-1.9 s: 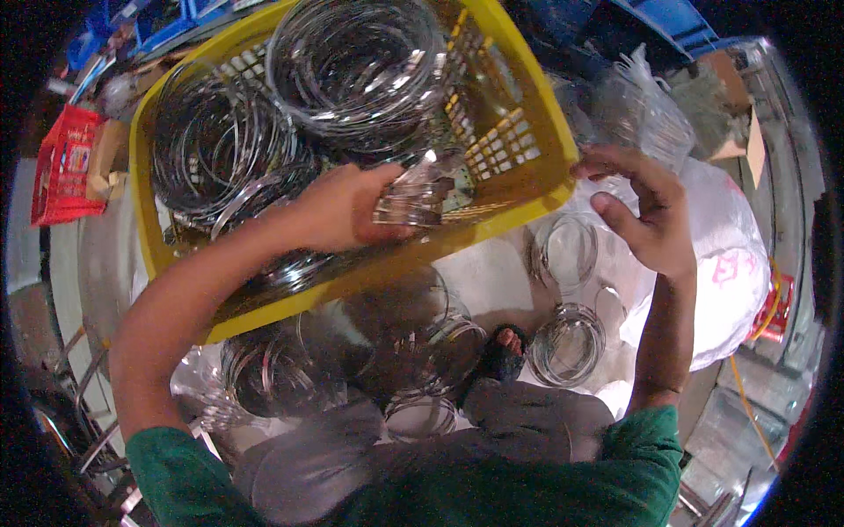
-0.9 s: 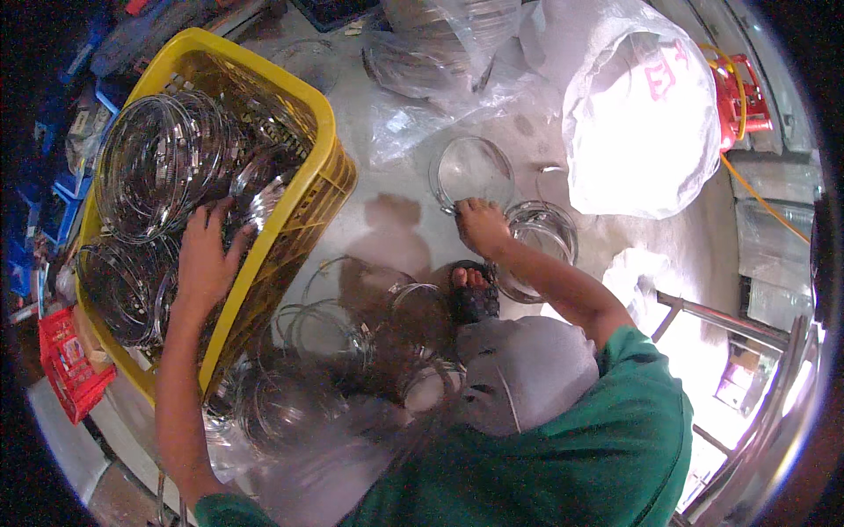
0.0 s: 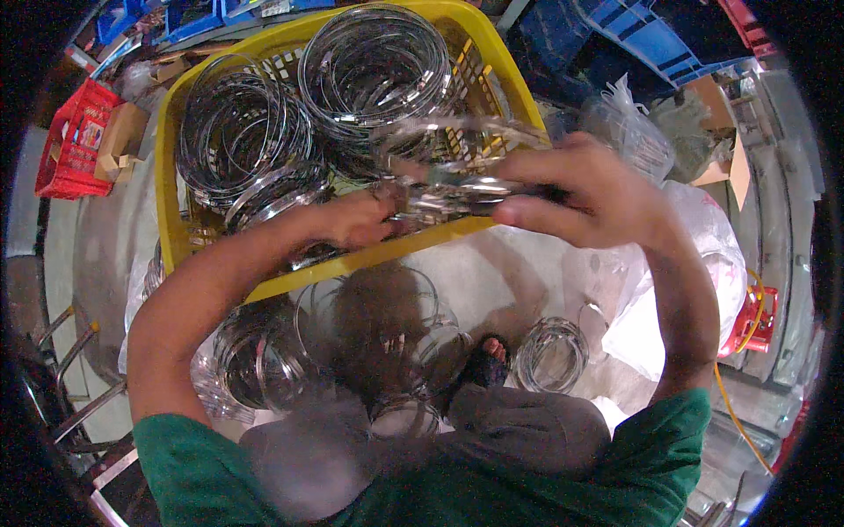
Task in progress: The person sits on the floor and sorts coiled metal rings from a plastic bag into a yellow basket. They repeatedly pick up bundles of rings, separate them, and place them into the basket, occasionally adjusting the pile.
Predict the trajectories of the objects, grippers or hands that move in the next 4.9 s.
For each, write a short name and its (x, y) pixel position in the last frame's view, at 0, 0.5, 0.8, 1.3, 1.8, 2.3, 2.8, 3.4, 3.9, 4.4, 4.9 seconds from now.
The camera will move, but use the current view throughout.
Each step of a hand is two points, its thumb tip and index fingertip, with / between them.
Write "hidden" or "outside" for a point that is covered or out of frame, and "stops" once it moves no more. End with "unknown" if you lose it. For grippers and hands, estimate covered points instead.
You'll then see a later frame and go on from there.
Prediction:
thin bundle of steel hose clamps: (455, 169) (366, 180) (356, 184) (380, 187) (369, 189) (368, 192) hidden hidden hidden hidden (433, 173)
coiled bundle of steel hose clamps: (551, 356) (551, 356) (551, 356) (551, 356) (551, 356) (551, 356) (551, 356) (535, 352) (524, 354) (529, 343) (558, 325)
left hand: (387, 243)/(396, 224) (415, 225)/(428, 215) (412, 231)/(420, 216) (412, 229)/(412, 219) (407, 230)/(407, 236) (397, 232)/(407, 222) (365, 215)/(368, 184) (435, 292)/(449, 216) (463, 306)/(479, 244) (456, 320)/(484, 259) (454, 328)/(467, 293)
right hand: (509, 226)/(500, 197) (374, 205)/(380, 196) (359, 189)/(366, 190) (353, 184)/(380, 193) (316, 189)/(356, 198) (331, 187)/(353, 192) (534, 241)/(528, 209) (559, 362)/(576, 368) (547, 365)/(560, 366) (553, 355)/(557, 350) (594, 336)/(607, 309)

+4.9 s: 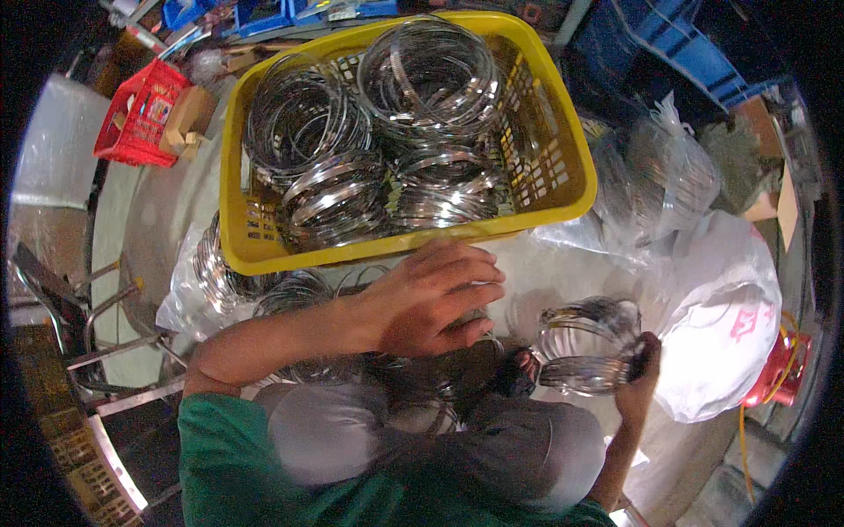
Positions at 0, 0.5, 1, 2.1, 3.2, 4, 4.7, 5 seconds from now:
coiled bundle of steel hose clamps: (589, 347) (660, 148) (550, 68) (433, 66) (425, 165) (496, 196) (587, 199) (532, 127)
left hand: (478, 323)/(494, 290) (514, 91)/outside outside (365, 12)/(376, 7) (404, 98)/(388, 49) (459, 35)/outside outside (247, 47)/(458, 22)
right hand: (623, 362)/(640, 335) (750, 172)/(767, 123) (683, 51)/outside outside (499, 245)/(524, 142) (740, 212)/(577, 123) (713, 199)/(668, 149) (660, 46)/(630, 41)

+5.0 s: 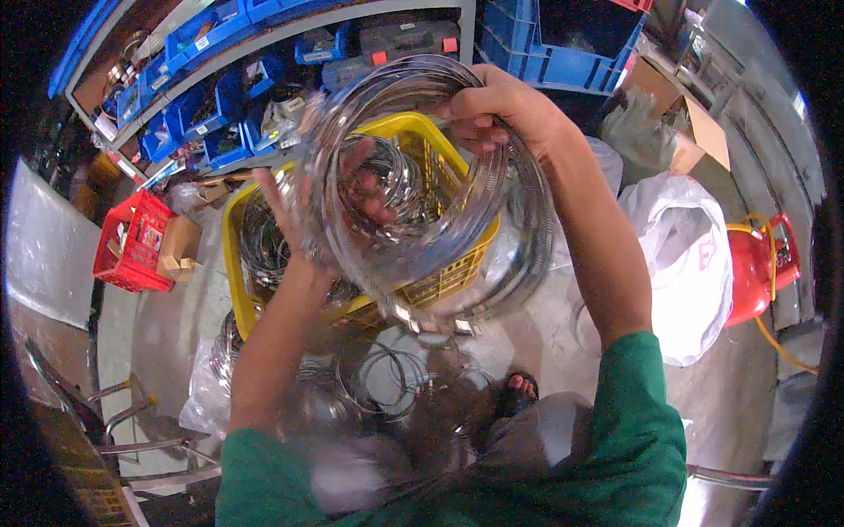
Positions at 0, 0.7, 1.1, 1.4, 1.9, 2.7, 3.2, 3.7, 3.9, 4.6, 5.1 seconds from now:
coiled bundle of steel hose clamps: (422, 191) (408, 157) (400, 136) (408, 140) (399, 139) (410, 141) (390, 148) (389, 159) (386, 150) (415, 144) (465, 155)
left hand: (250, 181)/(359, 144) (372, 155)/(328, 109) (381, 91)/(373, 106) (368, 82)/(379, 112) (379, 87)/(375, 103) (384, 98)/(389, 95) (385, 104)/(386, 101) (409, 95)/(397, 100) (407, 81)/(397, 82) (403, 136)/(381, 97) (459, 182)/(461, 133)
right hand: (441, 114)/(435, 118) (425, 108)/(427, 110) (409, 130)/(410, 139) (445, 125)/(414, 137) (440, 147)/(430, 167) (394, 151)/(393, 163) (405, 172)/(410, 143) (446, 117)/(443, 110) (417, 122)/(430, 102) (444, 116)/(450, 106) (566, 311)/(566, 312)

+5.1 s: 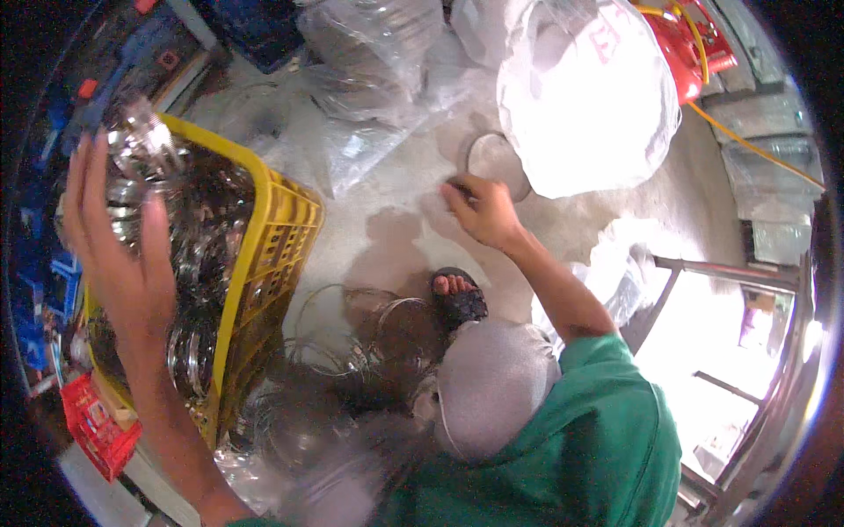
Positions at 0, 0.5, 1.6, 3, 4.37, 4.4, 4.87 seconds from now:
single steel hose clamp: (498, 166) (475, 196) (368, 280) (386, 300) hidden hidden hidden
loose bunch of steel hose clamps: (369, 340) (369, 340) (354, 343) (369, 323) (97, 396) (94, 390) (126, 321)
left hand: (160, 195)/(111, 142) (378, 370)/(333, 329) (386, 369)/(343, 348) (386, 317)/(392, 301) (74, 434)/(80, 428) (70, 425)/(76, 421) (100, 347)/(89, 343)
right hand: (444, 193)/(447, 189) (460, 223)/(463, 217) (391, 308)/(373, 306) (382, 293)/(372, 284) (34, 351)/(39, 304) (37, 346)/(38, 304) (88, 290)/(92, 276)

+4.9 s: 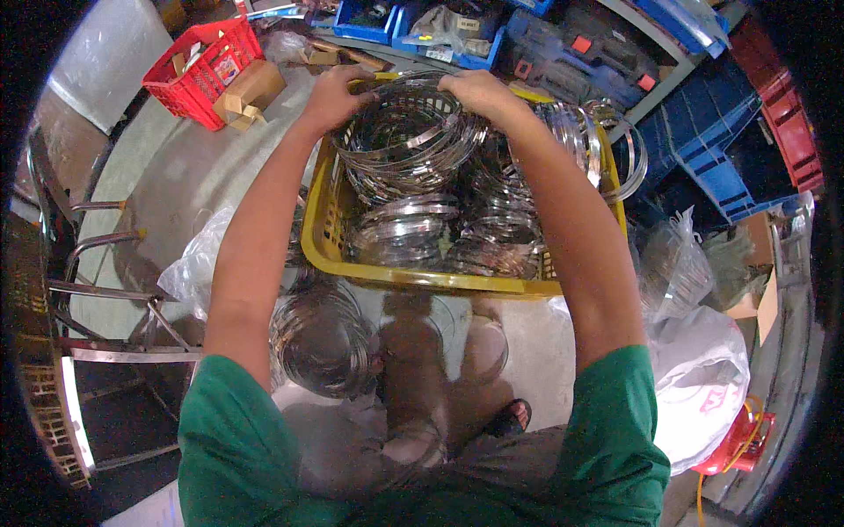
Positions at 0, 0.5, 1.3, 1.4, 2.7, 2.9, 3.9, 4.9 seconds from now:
thick bundle of steel hose clamps: (323, 343) (323, 343) (323, 343) (323, 343) (330, 340) (316, 352) (442, 372) (526, 219)
left hand: (373, 93)/(367, 76) (388, 123)/(384, 79) (256, 222)/(234, 179) (246, 246)/(223, 205) (313, 375)/(278, 343) (302, 385)/(254, 341) (394, 456)/(401, 326) (507, 228)/(480, 121)
right hand: (442, 84)/(444, 84) (438, 91)/(450, 90) (413, 167)/(421, 124) (404, 233)/(405, 179) (350, 352)/(343, 323) (341, 354)/(332, 306) (496, 400)/(458, 345) (621, 244)/(582, 178)

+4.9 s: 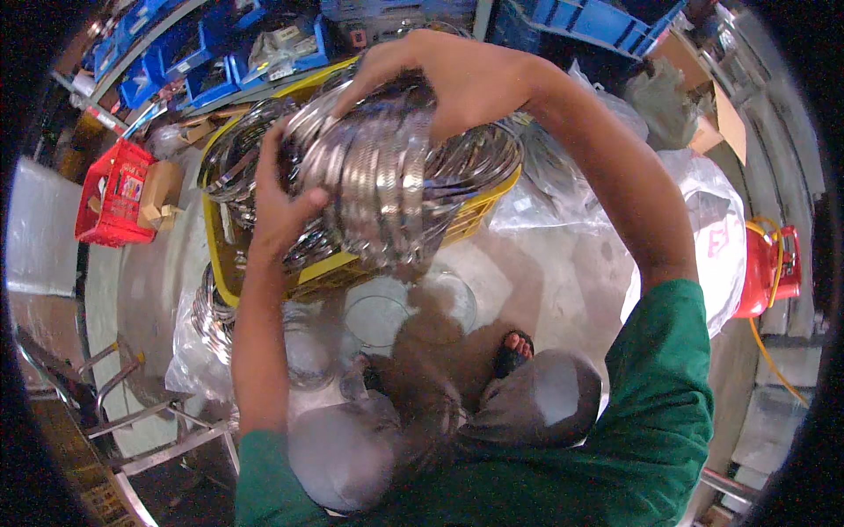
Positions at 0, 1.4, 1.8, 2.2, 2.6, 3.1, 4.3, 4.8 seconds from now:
thick bundle of steel hose clamps: (376, 171) (426, 151) (422, 168) stops
stacked bundle of steel hose clamps: (306, 349) hidden hidden (302, 338) (298, 350) (297, 351) (244, 206) (249, 220)
left hand: (322, 197)/(286, 121) (463, 188)/(439, 123) (398, 258)/(381, 205) (324, 359)/(288, 340) (344, 361)/(322, 352) (337, 365)/(328, 364) (225, 256)/(207, 191) (235, 248)/(183, 192)
right hand: (435, 141)/(347, 114) (481, 136)/(475, 89) (511, 195)/(505, 185) (460, 353)/(443, 336) (426, 343)/(409, 338) (438, 337)/(432, 327) (307, 197)/(240, 105) (279, 179)/(252, 140)

